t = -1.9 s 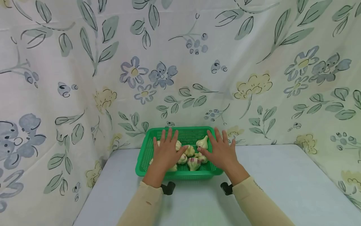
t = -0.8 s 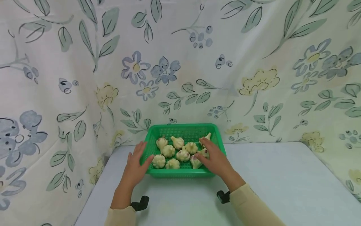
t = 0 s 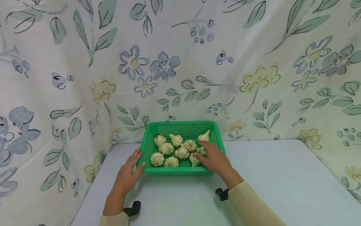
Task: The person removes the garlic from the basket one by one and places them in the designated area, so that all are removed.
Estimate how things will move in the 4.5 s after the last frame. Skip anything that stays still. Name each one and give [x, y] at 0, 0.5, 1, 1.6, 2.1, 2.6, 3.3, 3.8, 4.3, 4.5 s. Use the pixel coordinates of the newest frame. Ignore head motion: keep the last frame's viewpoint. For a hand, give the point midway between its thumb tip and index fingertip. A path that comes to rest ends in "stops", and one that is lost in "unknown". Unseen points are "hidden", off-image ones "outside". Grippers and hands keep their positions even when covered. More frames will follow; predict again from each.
garlic bulb with purple streaks: [194, 160] [194, 160] [194, 159] [193, 159] [193, 160] [191, 156] [193, 151] [196, 147] [198, 144] [198, 142]
right hand: [196, 149] [196, 153] [193, 157] [192, 157] [192, 160] [190, 157] [188, 152] [191, 149] [194, 144] [196, 142]

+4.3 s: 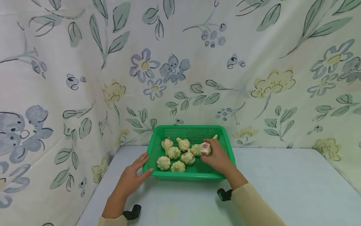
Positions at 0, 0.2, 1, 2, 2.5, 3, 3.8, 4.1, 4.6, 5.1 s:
garlic bulb with purple streaks: [206, 149] [206, 147] [209, 143] [243, 137] [247, 148] [246, 151] [241, 152] stops
right hand: [202, 149] [204, 146] [207, 142] [244, 136] [248, 147] [247, 150] [242, 151] stops

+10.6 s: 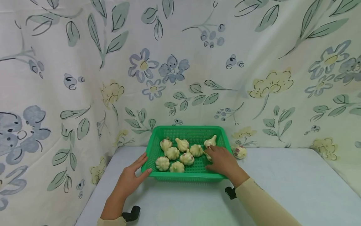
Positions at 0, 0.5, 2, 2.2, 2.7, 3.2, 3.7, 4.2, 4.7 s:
garlic bulb with a purple spot: [210, 156] [210, 158] [208, 164] [207, 164] [207, 164] [207, 163] [207, 161] stops

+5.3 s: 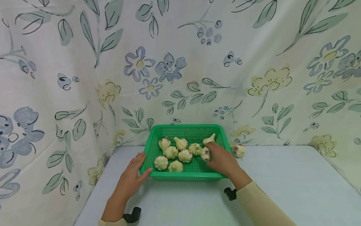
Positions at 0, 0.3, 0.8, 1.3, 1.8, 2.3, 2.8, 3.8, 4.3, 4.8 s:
garlic bulb with a purple spot: [206, 154] [206, 153] [209, 148] [214, 144] [234, 136] [249, 139] [255, 145] [253, 152] stops
right hand: [206, 154] [205, 153] [208, 149] [214, 145] [234, 135] [250, 137] [258, 144] [256, 151] stops

